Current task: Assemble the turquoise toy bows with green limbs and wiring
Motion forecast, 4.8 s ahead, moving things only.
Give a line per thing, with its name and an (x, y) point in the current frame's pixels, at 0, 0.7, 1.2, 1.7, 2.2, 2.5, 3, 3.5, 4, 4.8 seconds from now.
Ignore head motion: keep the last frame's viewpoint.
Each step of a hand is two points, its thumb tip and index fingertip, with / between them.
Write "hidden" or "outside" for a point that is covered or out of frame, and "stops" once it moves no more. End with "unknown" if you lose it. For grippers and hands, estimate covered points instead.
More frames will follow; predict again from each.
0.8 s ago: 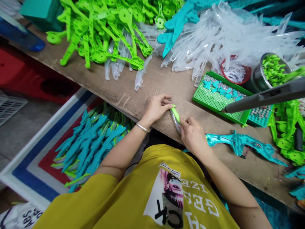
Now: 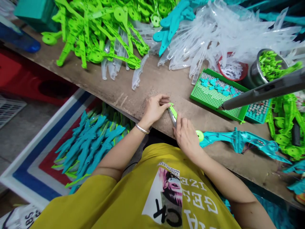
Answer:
green bow limb with clear blade: (174, 117) (182, 127) (181, 123) (183, 122) (183, 120) (184, 119) (184, 118) (197, 116) (207, 112) (185, 123)
turquoise bow body: (238, 139) (238, 139) (238, 139) (238, 139) (238, 139) (238, 139) (238, 139) (262, 137) (244, 138) (240, 137)
left hand: (171, 105)/(170, 98) (178, 108)/(172, 105) (194, 134)/(188, 131) (198, 132)/(193, 132) (200, 129)/(195, 128) (199, 128)/(194, 129) (199, 127)/(193, 129) (190, 111)/(204, 123) (197, 106)/(217, 122) (181, 96)/(179, 103)
right hand: (177, 127)/(179, 114) (177, 125)/(175, 124) (179, 126)/(177, 125) (194, 123)/(197, 129) (195, 121)/(197, 128) (194, 122)/(195, 126) (194, 120)/(195, 124) (200, 113)/(201, 125) (214, 112)/(204, 113) (194, 121)/(196, 128)

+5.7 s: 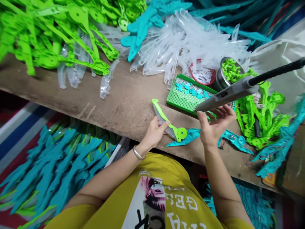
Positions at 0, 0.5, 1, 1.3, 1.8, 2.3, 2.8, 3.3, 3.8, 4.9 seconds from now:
gray electric screwdriver: (226, 96) (231, 87) (223, 89) (221, 88) (231, 145) (228, 146) (225, 147) (226, 148) (237, 153) (213, 140)
left hand: (173, 120)/(166, 120) (172, 117)/(165, 116) (172, 117)/(165, 117) (174, 120)/(165, 117) (174, 123)/(165, 117) (174, 123)/(165, 118) (174, 123)/(166, 117) (180, 132)/(160, 110) (181, 134)/(156, 109) (174, 124)/(163, 115)
right hand: (201, 112)/(217, 107) (204, 85)/(207, 79) (202, 84)/(203, 85) (201, 84)/(203, 84) (193, 135)/(197, 129) unknown

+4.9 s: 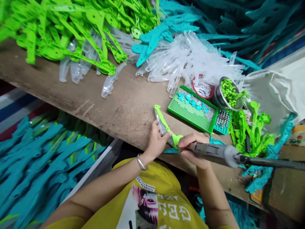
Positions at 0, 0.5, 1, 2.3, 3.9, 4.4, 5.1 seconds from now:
green bow limb with clear blade: (165, 127) (167, 125) (166, 125) (160, 122) (163, 121) (165, 124) (180, 130)
turquoise bow body: (213, 142) (213, 142) (213, 142) (213, 142) (213, 142) (213, 142) (221, 146)
gray electric screwdriver: (212, 153) (225, 108) (221, 106) (197, 124) (186, 84) (165, 75) (225, 110)
left hand: (173, 132)/(163, 121) (172, 130)/(164, 123) (172, 131)/(164, 123) (172, 130)/(164, 124) (164, 103)/(162, 107) (164, 103)/(162, 105) (173, 120)/(170, 115)
right hand: (179, 156)/(181, 148) (205, 100)/(208, 99) (203, 98)/(206, 99) (167, 131)/(173, 126) (163, 85)/(166, 83) (144, 91)/(153, 91) (193, 112)/(197, 103)

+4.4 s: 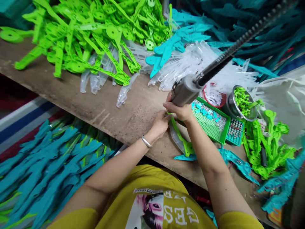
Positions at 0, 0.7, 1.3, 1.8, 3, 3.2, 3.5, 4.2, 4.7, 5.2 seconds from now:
green bow limb with clear blade: (179, 137) (195, 143) (194, 140) (171, 132) (179, 135) (189, 142) stops
turquoise bow body: (224, 155) (235, 160) (223, 161) (208, 158) (215, 162) (223, 165) stops
gray electric screwdriver: (185, 92) (244, 126) (254, 127) stops
green bow limb half with round hub: hidden hidden hidden (286, 152) (256, 175) (256, 176) (253, 174) (258, 176) stops
left hand: (176, 113)/(174, 114) (185, 130)/(181, 125) (190, 152)/(197, 142) (171, 147)/(175, 131) (176, 152)/(178, 137) (180, 154)/(184, 138) (219, 185)/(225, 176) (230, 184)/(227, 184) (227, 181)/(225, 181) (225, 182)/(232, 176)
right hand: (160, 104)/(168, 103) (209, 126)/(212, 115) (264, 148)/(261, 143) (275, 148)/(276, 146) (244, 166)/(242, 175) (244, 167)/(243, 176) (242, 164)/(244, 172) (241, 165)/(243, 170) (240, 162)/(245, 168) (238, 165)/(239, 176)

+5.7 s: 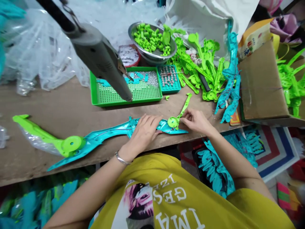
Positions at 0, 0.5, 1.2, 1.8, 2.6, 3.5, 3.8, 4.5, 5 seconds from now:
green bow limb with clear blade: (47, 139) outside outside outside stops
turquoise bow body: (132, 128) (104, 135) (102, 138) stops
green bow limb half with round hub: (181, 113) (164, 122) (163, 123) (162, 123) (163, 124) (160, 127) (160, 126) (163, 123) (164, 123)
thin electrical wire: hidden hidden (177, 128) (148, 107) (147, 107) (145, 107) (146, 108) hidden hidden
left hand: (161, 130)/(164, 118) (139, 139)/(142, 127) (141, 139)/(142, 127) (166, 126)/(166, 130) (165, 135)/(161, 126) (167, 140)/(165, 126) (167, 140)/(164, 124) (153, 162)/(157, 159) (162, 127)/(161, 126)
right hand: (180, 118)/(180, 117) (168, 124)/(164, 121) (186, 129)/(188, 130) (158, 121)/(164, 116) (162, 121)/(164, 114) (163, 123)/(160, 117) (166, 121)/(160, 116) (171, 130)/(162, 126) (167, 120)/(166, 109)

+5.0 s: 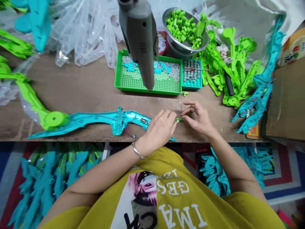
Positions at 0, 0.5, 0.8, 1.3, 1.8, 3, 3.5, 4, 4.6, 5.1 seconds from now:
green bow limb half with round hub: (179, 119) (179, 119) (182, 115) (184, 114) (183, 114) (184, 114) (184, 114) (184, 114) (177, 119) (175, 121)
left hand: (175, 122)/(174, 121) (173, 125)/(177, 119) (171, 127)/(177, 121) (174, 128)/(177, 126) (174, 127)/(179, 125) (175, 127)/(178, 126) (174, 127)/(179, 127) (173, 127)/(177, 126) (175, 124)/(171, 122) (169, 122)/(168, 121)
right hand: (182, 116)/(183, 105) (181, 115)/(185, 104) (187, 114)/(191, 106) (190, 112)/(191, 107) (190, 112)/(190, 106) (190, 113)/(191, 110) (190, 112)/(191, 110) (190, 118)/(185, 114) (181, 116)/(177, 115) (178, 118)/(175, 120)

